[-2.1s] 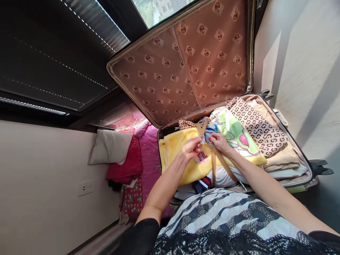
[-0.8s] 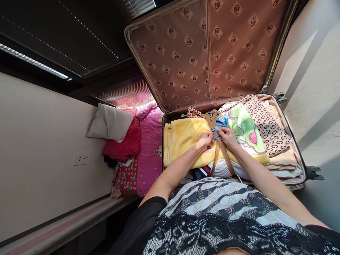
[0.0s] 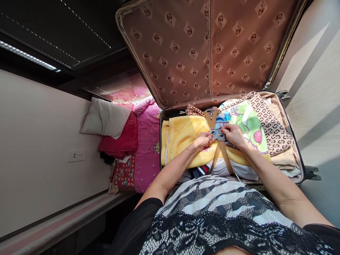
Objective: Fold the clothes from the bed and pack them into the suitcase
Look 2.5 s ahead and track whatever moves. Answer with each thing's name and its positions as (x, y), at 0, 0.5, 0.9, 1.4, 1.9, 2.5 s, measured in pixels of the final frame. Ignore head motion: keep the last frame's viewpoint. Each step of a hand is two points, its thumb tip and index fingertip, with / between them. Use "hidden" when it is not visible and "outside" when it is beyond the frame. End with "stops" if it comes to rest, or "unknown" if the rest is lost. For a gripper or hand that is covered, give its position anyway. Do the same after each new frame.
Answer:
left hand: (213, 135)/(213, 138) (216, 138)/(215, 139) (213, 137)/(214, 142) (214, 136)/(214, 140) (215, 135)/(214, 136) (191, 155)/(188, 142)
right hand: (220, 130)/(221, 132) (217, 131)/(217, 132) (217, 130)/(216, 133) (216, 130)/(215, 133) (216, 127)/(215, 126) (236, 136)/(234, 126)

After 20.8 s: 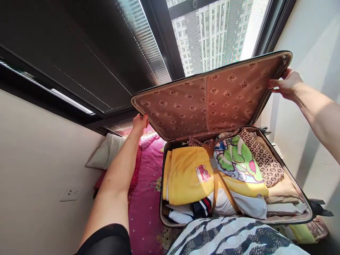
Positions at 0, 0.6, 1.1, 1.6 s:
left hand: (148, 111)/(147, 115) (154, 111)/(154, 112) (167, 133)/(162, 127) (193, 183)/(189, 170)

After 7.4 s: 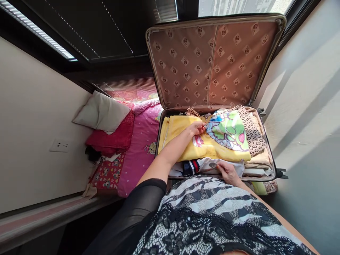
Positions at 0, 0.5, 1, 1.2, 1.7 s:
tan suitcase strap with buckle: (218, 167) (214, 179) hidden hidden hidden
right hand: (216, 165)/(217, 170) (219, 185)/(214, 185) (214, 185)/(214, 187) (214, 184)/(215, 186) (212, 178)/(213, 182)

